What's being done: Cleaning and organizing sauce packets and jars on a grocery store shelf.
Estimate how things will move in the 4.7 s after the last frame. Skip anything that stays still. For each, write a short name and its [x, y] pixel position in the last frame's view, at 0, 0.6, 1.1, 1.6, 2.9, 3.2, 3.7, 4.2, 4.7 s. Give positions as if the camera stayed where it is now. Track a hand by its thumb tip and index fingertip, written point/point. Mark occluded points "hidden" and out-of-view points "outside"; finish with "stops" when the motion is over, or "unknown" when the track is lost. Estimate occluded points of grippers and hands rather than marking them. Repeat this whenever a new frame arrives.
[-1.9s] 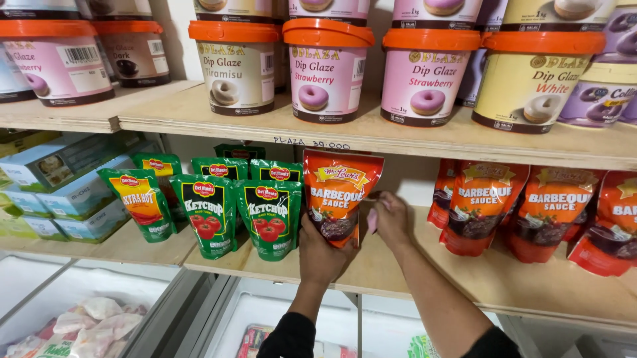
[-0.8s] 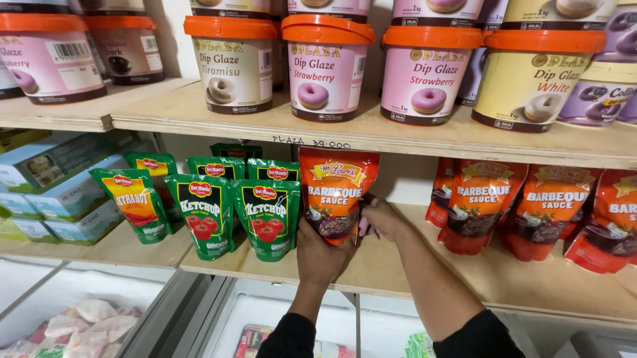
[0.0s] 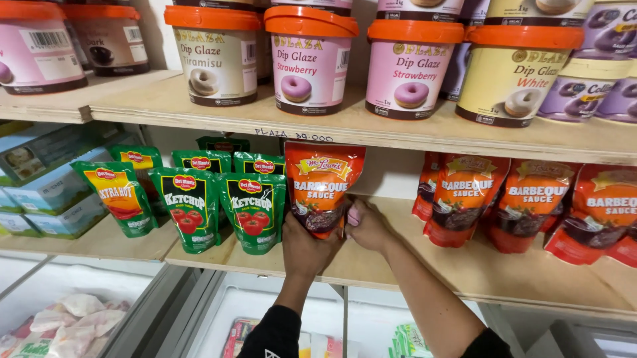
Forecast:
pink cleaning cloth: [353, 215] [465, 235] [460, 246] [498, 256] [482, 178] [406, 251] [435, 277] [455, 256] [416, 267]
orange barbeque sauce pouch: [462, 199] [462, 199] [460, 199] [451, 219] [429, 221] [444, 222] [434, 216] [429, 218] [438, 214]
left hand: [341, 232]/[292, 208] [364, 251]/[306, 230] [434, 266]/[406, 219] [450, 269]/[439, 242] [440, 266]/[434, 249] [429, 248]/[426, 237] [399, 221]/[414, 241] [386, 219]/[420, 223] [395, 215]/[421, 227]
right hand: [344, 225]/[348, 205] [448, 231]/[472, 225] [447, 242]/[455, 226] [503, 247]/[505, 236] [469, 213]/[466, 179] [414, 276]/[405, 262] [433, 288]/[435, 265] [461, 261]/[472, 253] [409, 292]/[405, 276]

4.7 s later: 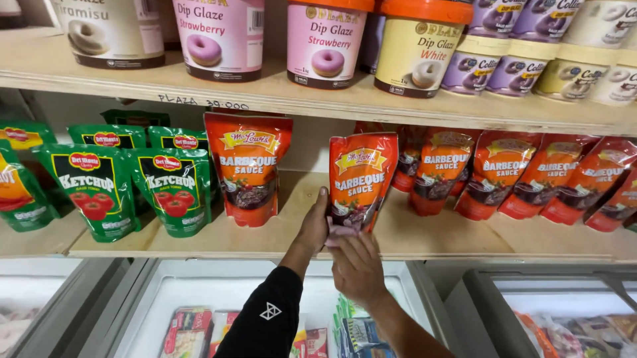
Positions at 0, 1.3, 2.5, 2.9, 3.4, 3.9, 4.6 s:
pink cleaning cloth: [341, 235] [318, 212] [356, 150] [363, 158] [322, 200] [323, 214] [300, 204]
orange barbeque sauce pouch: [359, 183] [361, 180] [374, 170] [378, 171] [357, 185] [357, 189] [412, 186]
left hand: [322, 188]/[349, 197] [293, 205]/[294, 192] [363, 151]/[376, 152] [361, 177]/[375, 162] [334, 210]/[333, 218] [329, 219]/[325, 212] [319, 222]/[317, 198]
right hand: [336, 259]/[331, 245] [370, 201]/[381, 160] [338, 213]/[375, 170] [349, 197]/[360, 176] [351, 196]/[368, 176] [349, 204]/[388, 174] [383, 212]/[425, 193]

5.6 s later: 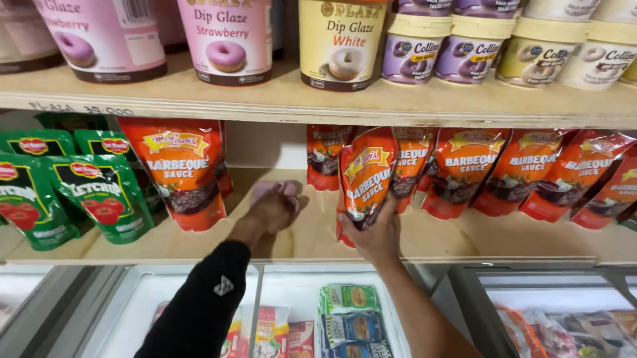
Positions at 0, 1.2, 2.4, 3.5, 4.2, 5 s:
pink cleaning cloth: [276, 192] [262, 220] [276, 236] [278, 237] [314, 176] [321, 154]
orange barbeque sauce pouch: [366, 184] [264, 170] [251, 154] [260, 151] stops
orange barbeque sauce pouch: [324, 157] [324, 157] [324, 157] [311, 151] [333, 195] [336, 168]
left hand: [303, 195]/[294, 201] [272, 232]/[259, 225] [273, 235]/[266, 227] [273, 235]/[263, 232] [330, 176]/[292, 137] [382, 183]/[360, 184]
right hand: [340, 217]/[383, 187] [277, 215]/[302, 183] [265, 191]/[288, 168] [314, 176]/[354, 157] [322, 224]/[359, 178] [322, 220]/[335, 188]

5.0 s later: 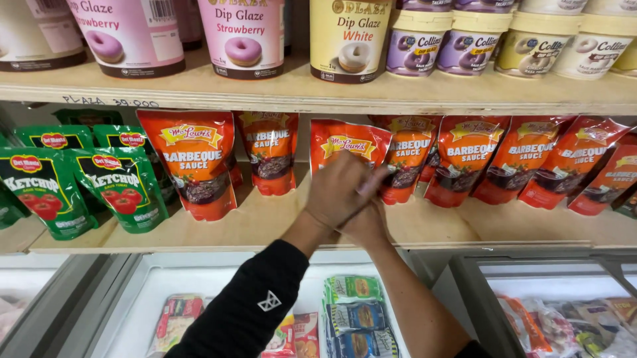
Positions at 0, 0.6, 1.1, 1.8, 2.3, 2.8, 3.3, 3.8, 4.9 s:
pink cleaning cloth: [325, 150] [330, 134] [381, 146] [344, 193] [386, 165] [306, 185] [320, 168] [363, 122] [305, 193]
orange barbeque sauce pouch: [346, 159] [345, 170] [337, 156] [353, 157] [356, 159] [356, 170] [352, 169] [348, 173] [350, 176]
left hand: [383, 176]/[363, 177] [327, 154]/[319, 141] [374, 153]/[363, 149] [338, 186]/[328, 181] [376, 173]/[373, 158] [306, 183]/[310, 183] [305, 146]/[321, 135] [337, 124]/[351, 119] [308, 189]/[313, 185]
right hand: [325, 215]/[337, 183] [325, 209]/[357, 173] [331, 209]/[348, 176] [332, 209]/[360, 168] [323, 219]/[353, 174] [348, 211]/[363, 169] [324, 213]/[371, 164] [324, 218]/[364, 168] [334, 212]/[378, 166]

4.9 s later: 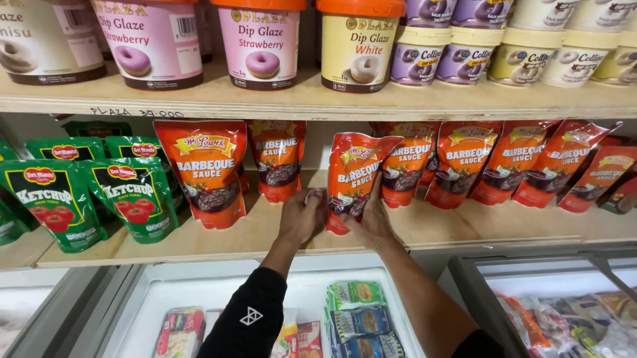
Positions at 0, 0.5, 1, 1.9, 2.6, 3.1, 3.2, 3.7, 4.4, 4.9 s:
pink cleaning cloth: [313, 198] [300, 215] [265, 227] [267, 219] [265, 218] [267, 218] [269, 218] [266, 216] [321, 214] [419, 207]
orange barbeque sauce pouch: [355, 181] [348, 176] [292, 177] [285, 172] [282, 172] [280, 171] [285, 171] [286, 166] [296, 169] [296, 169]
left hand: [315, 195]/[319, 191] [303, 218]/[294, 215] [284, 232]/[256, 195] [288, 226]/[258, 196] [286, 225]/[257, 198] [287, 226]/[258, 209] [288, 227]/[259, 203] [288, 213]/[258, 195] [325, 222]/[318, 204] [399, 213]/[374, 193]
right hand: [340, 217]/[383, 171] [337, 223]/[359, 185] [289, 229]/[303, 196] [307, 193]/[302, 182] [325, 164]/[321, 158] [318, 128]/[307, 141] [325, 132]/[313, 141] [306, 215]/[310, 193] [333, 242]/[334, 199] [425, 208]/[423, 196]

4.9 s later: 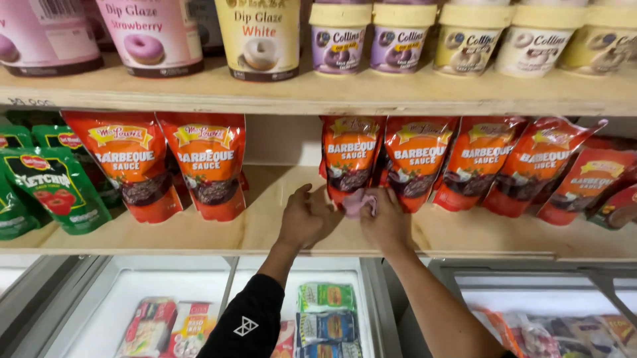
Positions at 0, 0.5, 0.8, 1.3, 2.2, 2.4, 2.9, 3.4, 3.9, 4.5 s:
pink cleaning cloth: [358, 203] [368, 200] [380, 188] [309, 140] [356, 138] [326, 214] [335, 195] [339, 200] [344, 186] [318, 220]
orange barbeque sauce pouch: [350, 159] [348, 161] [344, 173] [329, 161] [330, 171] [335, 166] [337, 161] [334, 167] [328, 167] [327, 172]
left hand: [336, 209]/[313, 187] [358, 205]/[340, 181] [352, 212]/[344, 186] [342, 218]/[331, 184] [349, 228]/[340, 190] [314, 191]/[331, 182] [342, 211]/[332, 176] [317, 196]/[322, 169] [299, 182]/[330, 183] [292, 177]/[319, 179]
right hand: [365, 204]/[364, 191] [374, 197]/[373, 183] [386, 190]/[387, 184] [313, 190]/[306, 161] [319, 169]/[336, 154] [313, 221]/[317, 212] [324, 210]/[330, 208] [345, 192]/[352, 192] [328, 202]/[338, 194] [308, 242]/[306, 232]

